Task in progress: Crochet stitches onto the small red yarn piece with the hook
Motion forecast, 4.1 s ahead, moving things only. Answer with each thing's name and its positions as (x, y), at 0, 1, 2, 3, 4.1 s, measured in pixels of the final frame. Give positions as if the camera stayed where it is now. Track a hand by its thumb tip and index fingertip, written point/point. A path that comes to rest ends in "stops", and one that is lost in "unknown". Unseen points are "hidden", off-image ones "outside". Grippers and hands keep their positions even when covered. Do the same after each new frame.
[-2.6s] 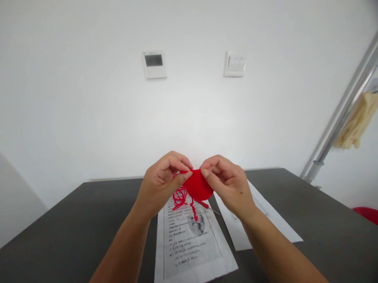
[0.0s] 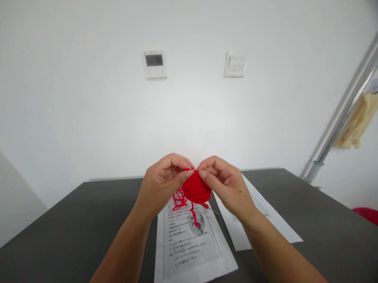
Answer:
small red crocheted piece: (197, 186) (195, 180) (195, 178) (199, 175) (194, 167)
left hand: (194, 171)/(189, 174) (198, 170)/(191, 174) (194, 165)/(186, 180) (204, 167)/(200, 182) (204, 169)/(197, 186)
right hand: (196, 173)/(199, 175) (197, 165)/(200, 174) (194, 165)/(198, 177) (200, 158)/(204, 182) (197, 159)/(198, 177)

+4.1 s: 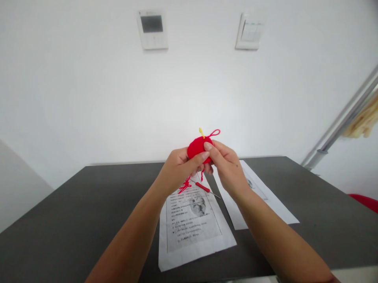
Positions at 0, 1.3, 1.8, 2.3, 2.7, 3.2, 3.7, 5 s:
small red crocheted piece: (200, 151) (202, 159) (204, 163) (204, 162) (204, 156) (200, 153) (203, 155) (199, 158)
left hand: (211, 153)/(203, 171) (201, 142)/(192, 174) (211, 149)/(199, 180) (205, 147)/(206, 179) (212, 163)/(198, 173) (192, 143)/(190, 159) (204, 157)/(194, 168) (207, 153)/(198, 167)
right hand: (204, 141)/(204, 161) (202, 146)/(207, 170) (205, 142)/(206, 169) (209, 142)/(209, 171) (204, 145)/(208, 158) (203, 150)/(203, 162) (200, 148)/(203, 160) (200, 144)/(203, 166)

